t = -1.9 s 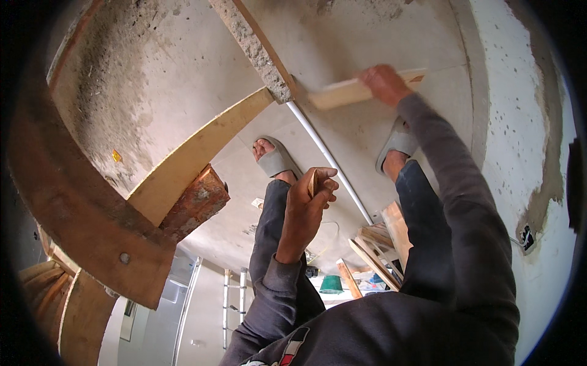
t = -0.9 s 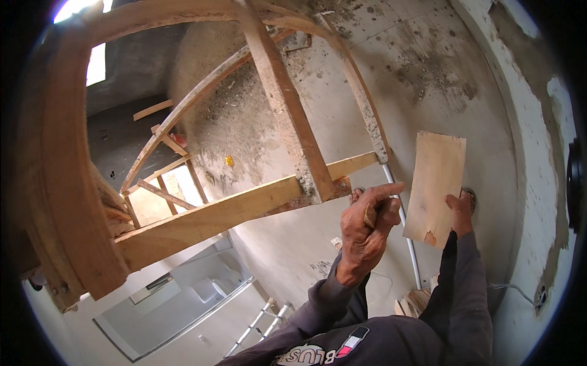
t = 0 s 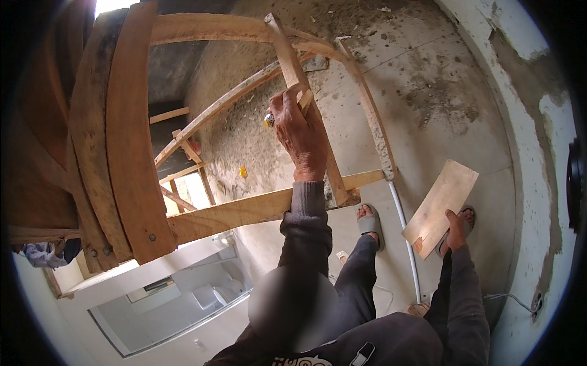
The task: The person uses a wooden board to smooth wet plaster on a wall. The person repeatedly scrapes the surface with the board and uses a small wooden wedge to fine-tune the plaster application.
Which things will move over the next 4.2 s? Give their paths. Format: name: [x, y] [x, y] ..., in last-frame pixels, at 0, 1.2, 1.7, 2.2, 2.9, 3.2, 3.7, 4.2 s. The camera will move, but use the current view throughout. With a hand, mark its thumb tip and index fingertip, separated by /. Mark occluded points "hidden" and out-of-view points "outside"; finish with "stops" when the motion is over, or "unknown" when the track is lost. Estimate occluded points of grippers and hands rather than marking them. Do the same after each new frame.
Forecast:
flat wooden board: [440, 207] [462, 199] [467, 194] [484, 184] [499, 151] [502, 132] [492, 98] [479, 75]
small wooden wedge: [304, 101] [318, 106] [309, 105] [304, 105] [480, 202] [482, 191] [484, 174] [484, 171]
left hand: [306, 101]/[301, 88] [315, 111]/[299, 92] [309, 109]/[296, 91] [305, 106]/[297, 88] [470, 201]/[477, 191] [471, 190]/[476, 182] [473, 174]/[476, 166] [473, 170]/[476, 162]
right hand: [448, 210]/[451, 205] [466, 203]/[467, 198] [470, 197]/[469, 190] [483, 190]/[486, 186] [499, 167]/[502, 161] [502, 145]/[506, 141] [494, 107]/[496, 103] [483, 80]/[483, 77]

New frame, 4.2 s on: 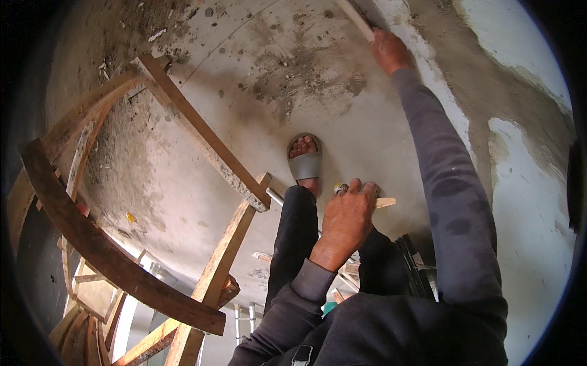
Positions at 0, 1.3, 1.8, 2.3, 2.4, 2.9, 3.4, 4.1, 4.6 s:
flat wooden board: [366, 30] [390, 78] [342, 59] [352, 56] [335, 56] [372, 98] [343, 104] [300, 121] [278, 49]
small wooden wedge: [383, 202] [372, 184] [332, 175] [334, 170] [336, 169] [342, 168] [342, 168] [344, 170] [339, 167]
left hand: [367, 204]/[371, 190] [354, 192]/[360, 173] [326, 176]/[327, 149] [326, 171]/[329, 147] [328, 170]/[331, 148] [335, 170]/[337, 152] [335, 171]/[338, 151] [332, 173]/[333, 153] [324, 173]/[324, 148]
right hand: [374, 37]/[373, 30] [387, 91]/[394, 88] [335, 58]/[340, 54] [344, 64]/[351, 60] [339, 62]/[344, 57] [361, 108]/[367, 100] [358, 114]/[358, 104] [306, 113]/[300, 109] [282, 46]/[272, 40]

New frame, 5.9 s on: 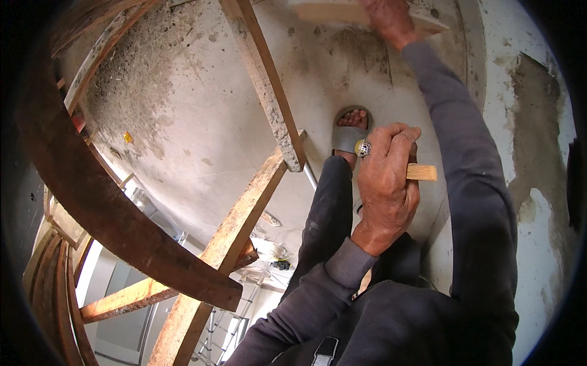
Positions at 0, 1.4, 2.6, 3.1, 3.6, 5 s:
flat wooden board: [360, 15] [345, 76] [390, 15] [391, 18] [403, 111] [401, 83]
small wooden wedge: [420, 172] [420, 165] [420, 164] [423, 163] [421, 161] [412, 156]
left hand: [401, 165]/[418, 135] [405, 149]/[415, 126] [397, 164]/[415, 133] [400, 164]/[416, 133] [406, 159]/[421, 134] [406, 149]/[418, 129]
right hand: [369, 11]/[363, 4] [361, 61]/[358, 54] [398, 13]/[397, 5] [399, 15]/[398, 6] [418, 116]/[419, 109] [419, 87]/[416, 83]

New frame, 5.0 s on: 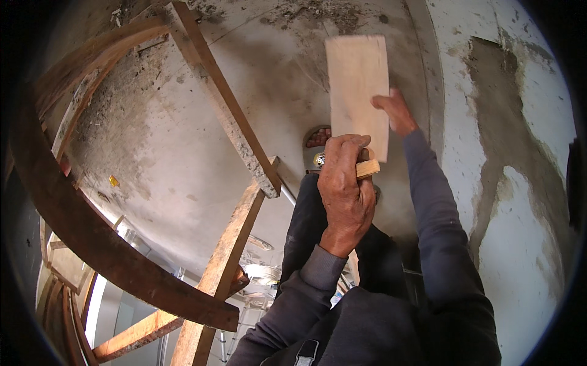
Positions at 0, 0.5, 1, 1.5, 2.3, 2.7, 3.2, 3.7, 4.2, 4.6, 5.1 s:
flat wooden board: [358, 96] [369, 65] [391, 58] [411, 51] [406, 40] [379, 33] [370, 34] [415, 38] [401, 4] [386, 2] outside
small wooden wedge: [366, 168] [357, 173] [355, 172] [364, 174] [368, 167] [361, 166] [363, 160] [353, 137] [315, 130] stops
left hand: [360, 163]/[366, 143] [357, 159]/[364, 142] [354, 154]/[362, 143] [365, 159]/[370, 146] [366, 155]/[371, 143] [362, 153]/[367, 142] [363, 155]/[369, 138] [355, 136]/[358, 116] [327, 114]/[327, 107] stops
right hand: [375, 97]/[372, 93] [367, 61]/[377, 64] [387, 58]/[394, 58] [407, 66]/[415, 57] [398, 50]/[406, 46] [375, 29]/[385, 26] [369, 29]/[376, 26] [418, 55]/[422, 46] [404, 9]/[408, 4] [387, 2]/outside outside

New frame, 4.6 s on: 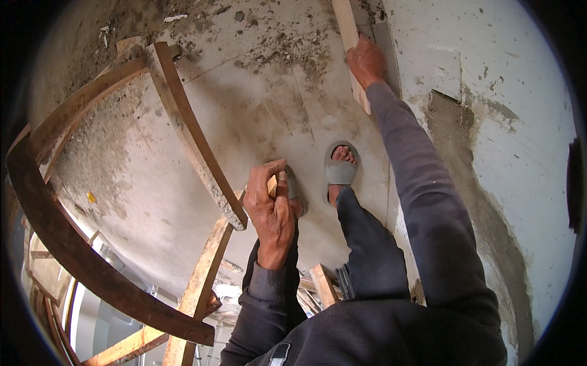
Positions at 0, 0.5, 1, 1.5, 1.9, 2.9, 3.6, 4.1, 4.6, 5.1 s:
flat wooden board: [351, 48] [342, 33] [360, 27] [326, 24] [297, 86] [274, 65] [280, 39] [310, 80] [286, 66] [331, 82]
left hand: [281, 175]/[281, 170] [279, 178]/[280, 170] [274, 178]/[278, 173] [277, 179]/[279, 173] [282, 190]/[281, 178] [267, 194]/[264, 178] [272, 192]/[270, 176] [272, 191]/[271, 174] [271, 181]/[272, 169] [275, 187]/[274, 173]
right hand: [352, 48]/[359, 40] [342, 35]/[349, 28] [356, 31]/[363, 27] [329, 34]/[335, 26] [302, 81]/[297, 73] [280, 53]/[267, 45] [290, 35]/[276, 27] [320, 68]/[303, 61] [309, 67]/[302, 50] [334, 81]/[342, 73]

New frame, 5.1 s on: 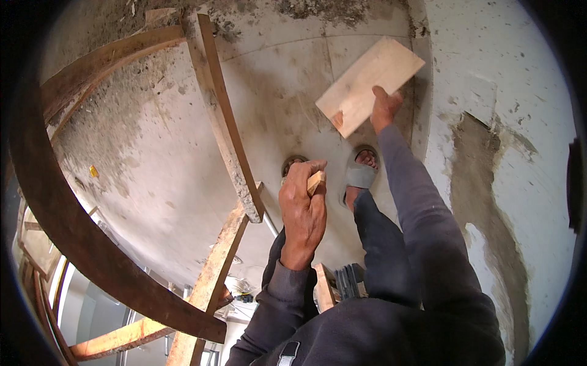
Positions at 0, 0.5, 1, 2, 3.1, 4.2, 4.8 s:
flat wooden board: [369, 86] [344, 51] [314, 42] [374, 38] [327, 49] [396, 30] [380, 28]
small wooden wedge: [315, 182] [303, 178] [294, 179] [308, 171] stops
left hand: [316, 182]/[319, 167] [306, 178]/[309, 163] [306, 172]/[308, 162] [313, 162]/[318, 158] [312, 174]/[313, 160] [318, 166]/[320, 161] [313, 168]/[316, 164]
right hand: [373, 86]/[380, 78] [350, 45]/[355, 41] [326, 42]/[333, 38] [367, 30]/[378, 29] [335, 38]/[332, 31] [396, 33]/[405, 24] [376, 20]/[384, 10]

